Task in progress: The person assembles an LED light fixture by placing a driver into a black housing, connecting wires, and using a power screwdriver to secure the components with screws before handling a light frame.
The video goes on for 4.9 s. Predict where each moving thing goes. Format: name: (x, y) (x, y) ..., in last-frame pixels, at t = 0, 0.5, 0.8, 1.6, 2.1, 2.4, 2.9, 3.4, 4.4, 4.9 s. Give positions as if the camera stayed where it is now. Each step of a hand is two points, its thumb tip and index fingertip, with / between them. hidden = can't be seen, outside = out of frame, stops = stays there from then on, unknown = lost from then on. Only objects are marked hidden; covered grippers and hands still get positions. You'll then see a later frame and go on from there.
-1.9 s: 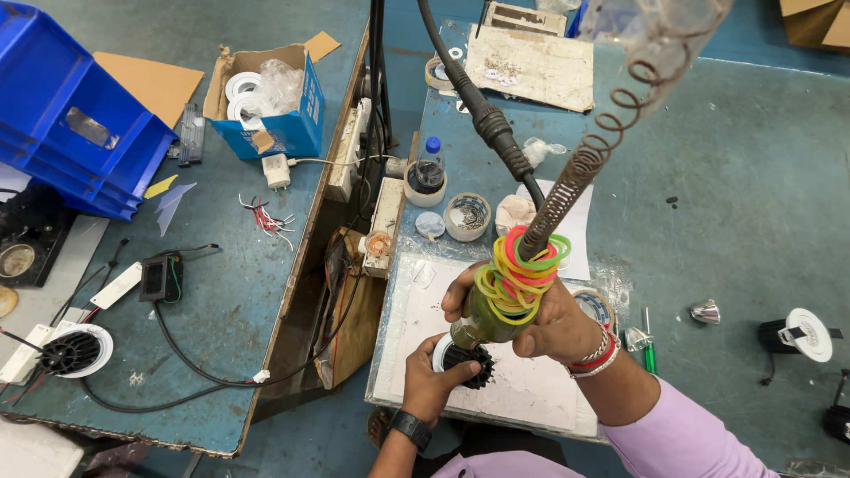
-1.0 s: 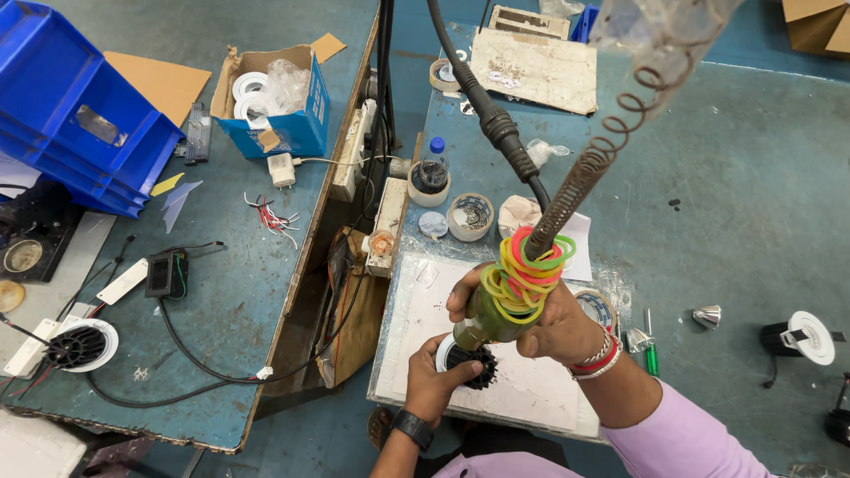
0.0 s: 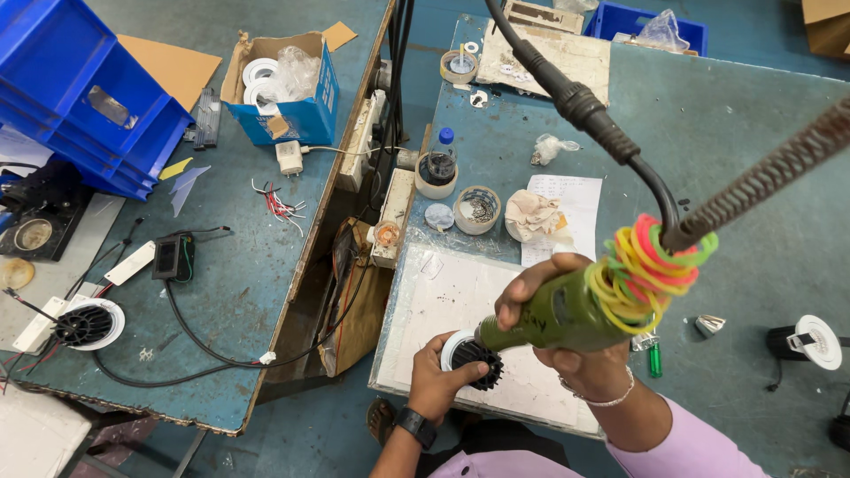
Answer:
green electric screwdriver with rubber bands: (571, 308) (567, 316) (566, 315) (560, 363) (613, 360) (616, 365) (638, 387) (614, 404) (541, 147) (541, 147)
LED downlight with black housing and white rim: (473, 360) (474, 360) (474, 360) (470, 359) (469, 353) (469, 352) (469, 350) (468, 354) (540, 370) (561, 370)
left hand: (483, 366)/(468, 338) (486, 366)/(470, 337) (486, 365)/(471, 337) (484, 366)/(471, 335) (486, 363)/(466, 330) (485, 359)/(468, 330) (487, 357)/(468, 327) (491, 362)/(472, 333) (517, 358)/(521, 345) (565, 395)/(547, 349)
right hand: (562, 359)/(560, 256) (555, 363)/(548, 270) (553, 363)/(546, 269) (557, 401)/(545, 312) (610, 410)/(599, 302) (620, 411)/(609, 309) (637, 421)/(646, 332) (624, 411)/(618, 344) (549, 399)/(550, 331) (568, 409)/(574, 324)

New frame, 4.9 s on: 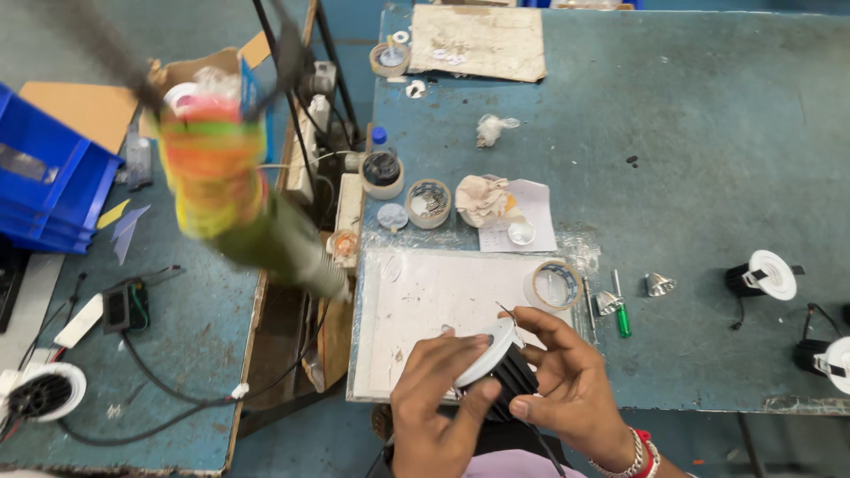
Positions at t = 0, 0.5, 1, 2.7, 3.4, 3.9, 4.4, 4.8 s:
LED downlight with black housing and white rim: (499, 368) (592, 415) (709, 454) (744, 311) stops
LED downlight with black housing and white rim: (46, 393) (46, 393) (46, 393) (46, 393) (46, 393) (32, 384) (67, 384) (385, 391)
left hand: (505, 394)/(484, 349) (578, 449)/(587, 441) (608, 428)/(620, 396) (516, 368)/(509, 355) (322, 383)/(312, 384) (96, 373)/(11, 398) (112, 387)/(60, 379) (388, 411)/(371, 364)
right hand: (516, 404)/(517, 314) (602, 464)/(608, 367) outside/(687, 391) (739, 353)/(773, 330) (535, 322)/(537, 319) unknown

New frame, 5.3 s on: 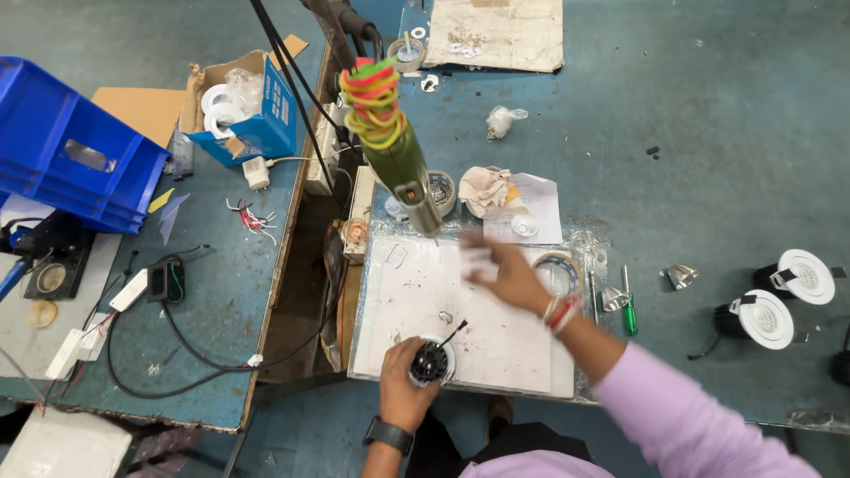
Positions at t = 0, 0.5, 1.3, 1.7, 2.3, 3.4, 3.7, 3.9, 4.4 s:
green electric screwdriver with rubber bands: (396, 159) (380, 187) (501, 317) (494, 307) (476, 305) (476, 288) (496, 283) (501, 282) (486, 280)
LED downlight with black housing and white rim: (430, 362) (445, 378) (434, 351) (430, 346) (426, 344) (434, 351) (433, 353) (426, 359) (410, 364)
left hand: (434, 383)/(421, 342) (436, 391)/(439, 354) (447, 367)/(430, 330) (439, 357)/(426, 316) (443, 357)/(428, 317) (444, 360)/(427, 319) (458, 357)/(426, 323) (459, 351)/(428, 324) (457, 349)/(420, 331)
right hand: (467, 288)/(464, 244) (380, 258)/(367, 204) (517, 359)/(460, 302) (505, 345)/(456, 286) (485, 343)/(437, 292) (491, 331)/(445, 281) (507, 332)/(454, 274) (511, 336)/(451, 276) (493, 324)/(445, 276)

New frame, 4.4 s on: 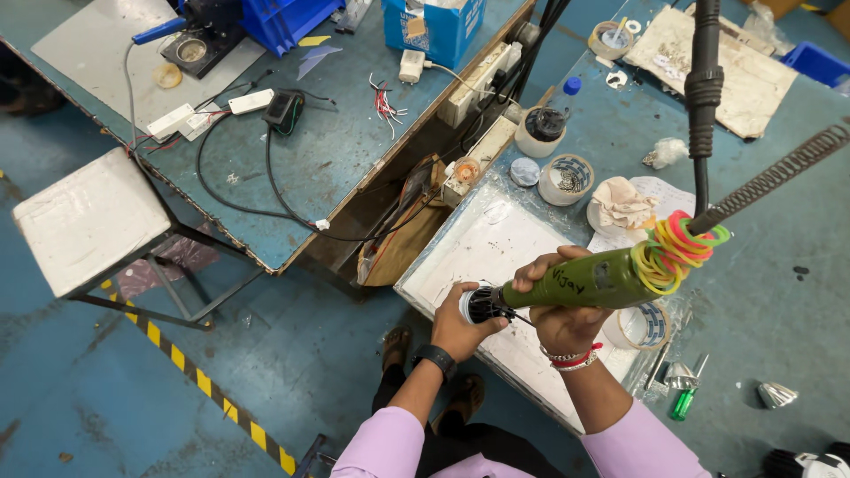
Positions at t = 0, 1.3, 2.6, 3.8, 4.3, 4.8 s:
green electric screwdriver with rubber bands: (591, 279) (595, 273) (615, 292) (666, 261) (671, 263) (597, 266)
LED downlight with black housing and white rim: (483, 305) (484, 304) (487, 306) (500, 312) (501, 312) (479, 314)
left hand: (505, 325)/(476, 290) (510, 326)/(466, 288) (513, 325)/(464, 292) (486, 321)/(474, 303) (490, 320)/(476, 300) (472, 324)/(459, 301)
right hand: (595, 316)/(564, 251) (604, 312)/(564, 251) (626, 325)/(578, 270) (710, 299)/(635, 252) (724, 298)/(645, 251) (611, 304)/(556, 258)

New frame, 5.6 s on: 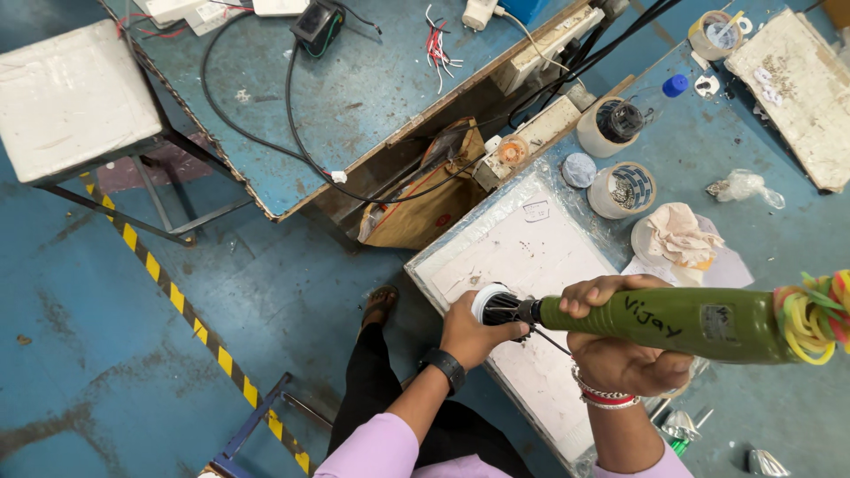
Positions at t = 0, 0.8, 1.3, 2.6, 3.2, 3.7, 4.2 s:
green electric screwdriver with rubber bands: (680, 321) (680, 328) (750, 337) (639, 318) (623, 322) (722, 140) (722, 140)
LED downlight with black housing and white rim: (499, 307) (498, 306) (496, 308) (486, 309) (492, 308) (501, 313) (524, 328)
left hand: (526, 330)/(505, 300) (519, 326)/(505, 299) (506, 318)/(500, 297) (482, 307)/(487, 294) (490, 306)/(495, 284) (492, 319)/(500, 289) (554, 394)/(511, 290)
right hand: (694, 371)/(627, 292) (693, 381)/(628, 294) (763, 403)/(675, 297) (660, 372)/(590, 290) (648, 376)/(614, 293) (721, 310)/(717, 267) (616, 369)/(587, 355)

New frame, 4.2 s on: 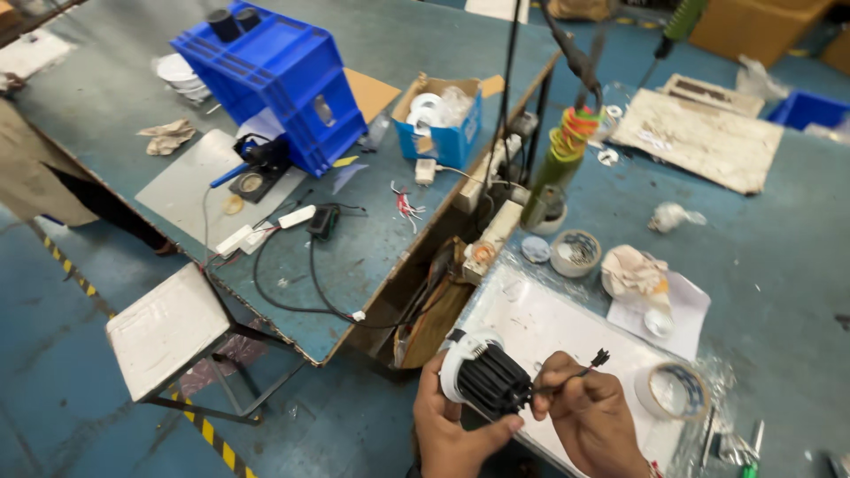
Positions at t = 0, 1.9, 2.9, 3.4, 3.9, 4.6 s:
LED downlight with black housing and white rim: (486, 376) (468, 396) (386, 353) (379, 358) (364, 350) (187, 334)
white LED driver with wires: (296, 216) hidden (185, 283) (169, 301) (175, 267) hidden
left hand: (517, 419)/(466, 349) (347, 221)/(355, 218) (144, 217)/(158, 210) (122, 230)/(140, 223) (124, 252)/(148, 233) (142, 364)/(142, 348)
right hand: (575, 386)/(550, 383) (487, 386)/(494, 389) (413, 333)/(410, 323) (409, 335)/(404, 325) (385, 334)/(384, 310) (183, 340)/(179, 332)

